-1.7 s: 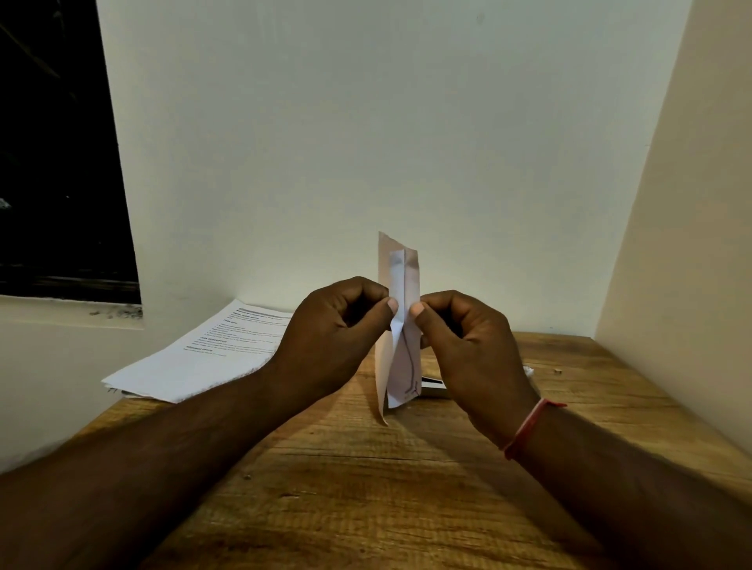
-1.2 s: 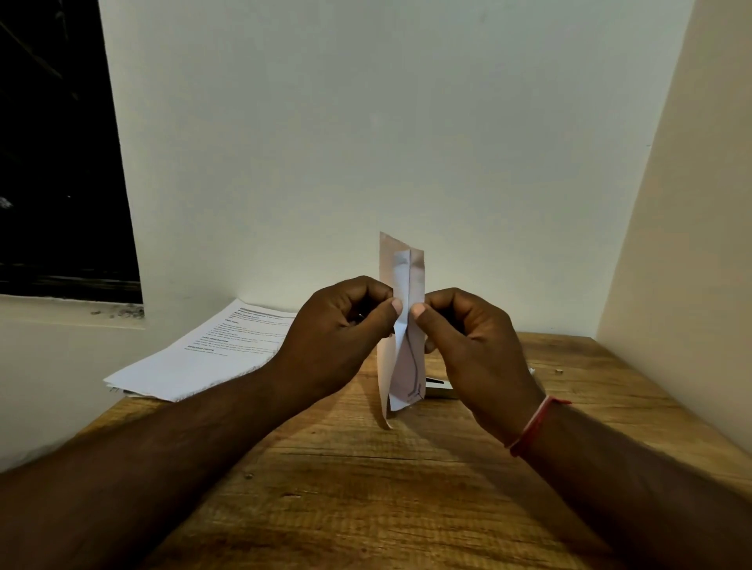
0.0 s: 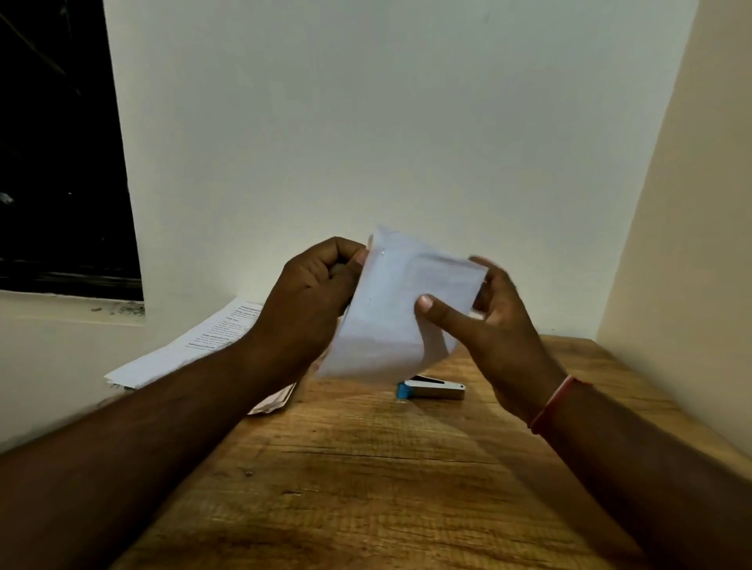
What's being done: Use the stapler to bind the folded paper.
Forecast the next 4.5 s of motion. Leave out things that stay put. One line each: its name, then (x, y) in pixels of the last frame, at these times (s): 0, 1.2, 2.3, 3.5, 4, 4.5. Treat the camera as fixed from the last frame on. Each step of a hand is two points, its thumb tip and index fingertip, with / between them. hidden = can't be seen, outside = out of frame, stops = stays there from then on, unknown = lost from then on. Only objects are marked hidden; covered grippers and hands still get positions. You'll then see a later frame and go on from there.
folded white paper: (401, 306) (391, 313) (390, 336) (376, 260) (393, 267) (406, 268)
small blue and silver stapler: (430, 389) (430, 389) (430, 389) (430, 336) (422, 340) (420, 340)
left hand: (362, 256)/(374, 276) (352, 254)/(354, 270) (351, 309)/(346, 299) (336, 288)/(325, 274) (348, 295)/(339, 278) (358, 296)/(347, 278)
right hand: (425, 301)/(458, 261) (419, 316)/(420, 304) (448, 315)/(441, 309) (431, 330)/(421, 332) (422, 335)/(414, 329) (420, 339)/(413, 332)

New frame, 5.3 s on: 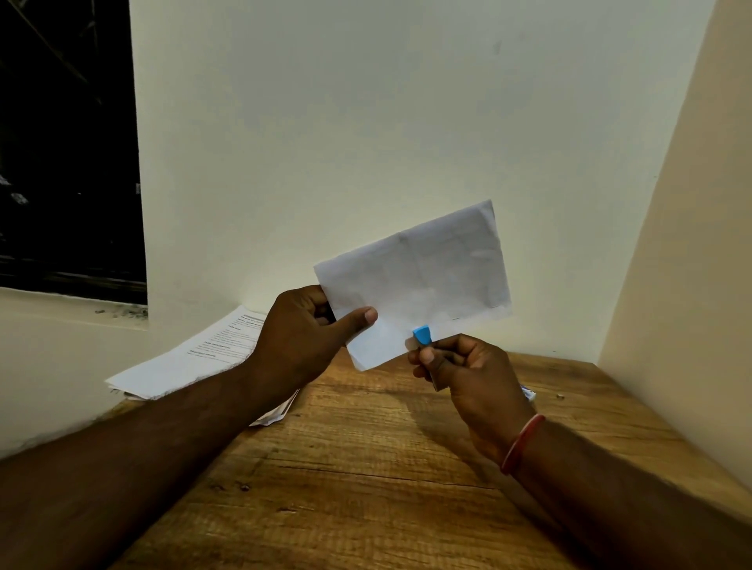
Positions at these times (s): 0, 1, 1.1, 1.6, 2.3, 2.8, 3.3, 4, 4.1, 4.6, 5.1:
folded white paper: (416, 284) (404, 304) (409, 315) (421, 326) (408, 334) (408, 334) (402, 338) (408, 343) (410, 343) (416, 316) (416, 334)
small blue and silver stapler: (428, 351) (411, 412) stops
left hand: (370, 313)/(356, 298) (359, 314)/(345, 296) (369, 327)/(340, 293) (401, 359)/(406, 339) (379, 323)/(370, 327) (378, 308)/(371, 330) (358, 304)/(359, 338) (374, 332)/(371, 353) (368, 337)/(368, 356) (376, 320)/(374, 326) (394, 333)/(395, 338)
right hand: (425, 351)/(422, 348) (424, 338)/(416, 344) (439, 332)/(429, 337) (431, 332)/(433, 321) (449, 324)/(448, 323) (448, 323)/(448, 321) (448, 324)/(449, 320) (451, 324)/(448, 318) (452, 325)/(449, 321) (454, 310)/(484, 304) (410, 343)/(402, 358)

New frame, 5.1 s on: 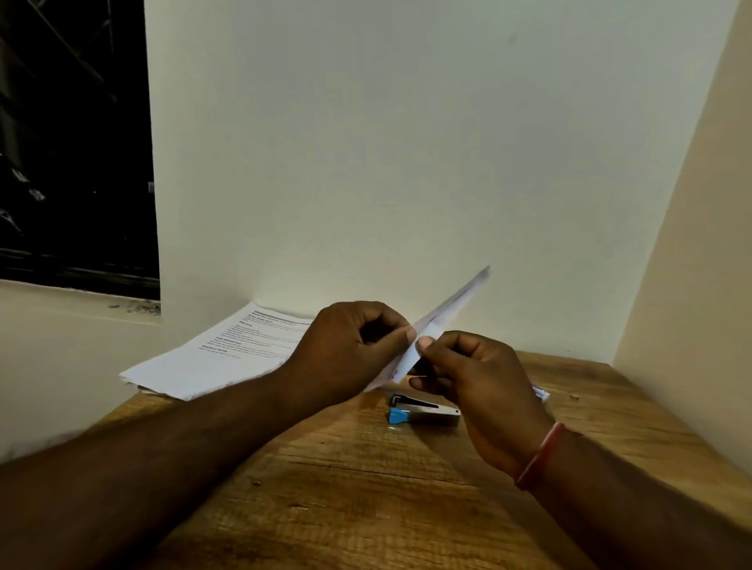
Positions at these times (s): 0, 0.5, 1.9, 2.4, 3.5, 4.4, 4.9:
folded white paper: (428, 331) (419, 335) (399, 276) (405, 267) (426, 269) (418, 269) (413, 273)
small blue and silver stapler: (423, 411) (423, 411) (421, 409) (432, 356) (415, 371) (413, 369) (417, 404)
left hand: (406, 330)/(407, 336) (403, 324)/(405, 335) (370, 317)/(352, 291) (377, 310)/(354, 280) (397, 315)/(373, 284) (390, 316)/(369, 286) (384, 312)/(368, 286)
right hand: (422, 341)/(414, 355) (425, 338)/(416, 350) (408, 419)/(411, 408) (434, 349)/(422, 345) (409, 370)/(408, 368) (409, 365)/(407, 366) (405, 397)/(410, 379)

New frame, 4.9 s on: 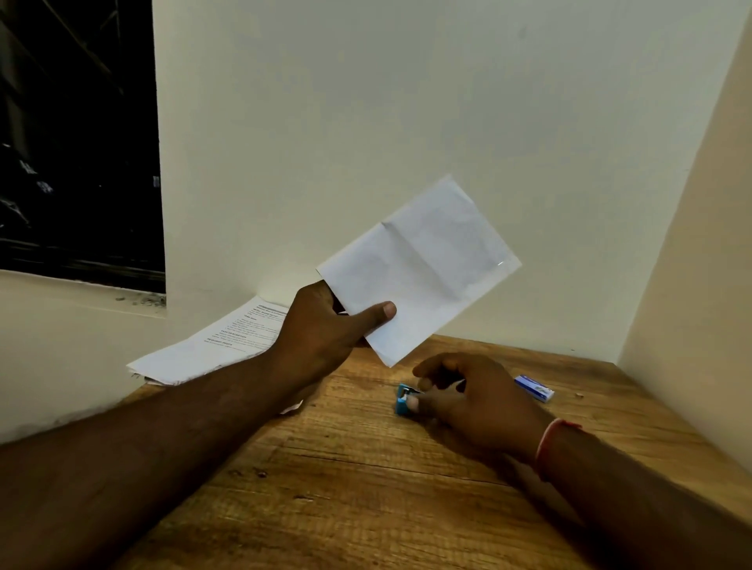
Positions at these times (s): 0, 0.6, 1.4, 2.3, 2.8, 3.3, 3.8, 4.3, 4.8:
folded white paper: (419, 269) (443, 322) (441, 320) (429, 345) (436, 347) (426, 349) (425, 350) (420, 338) (417, 335)
left hand: (389, 308)/(373, 282) (411, 382)/(421, 337) (399, 359)/(412, 355) (407, 343)/(408, 345) (407, 341)/(406, 352) (408, 356)/(405, 365) (404, 340)/(403, 356) (392, 314)/(391, 300) (373, 284)/(376, 287)
right hand: (409, 394)/(414, 376) (444, 343)/(439, 345) (442, 349)/(438, 349) (424, 359)/(419, 362) (417, 365)/(414, 372) (424, 361)/(409, 366) (425, 362)/(410, 362) (473, 313)/(473, 311) (472, 321)/(467, 319)

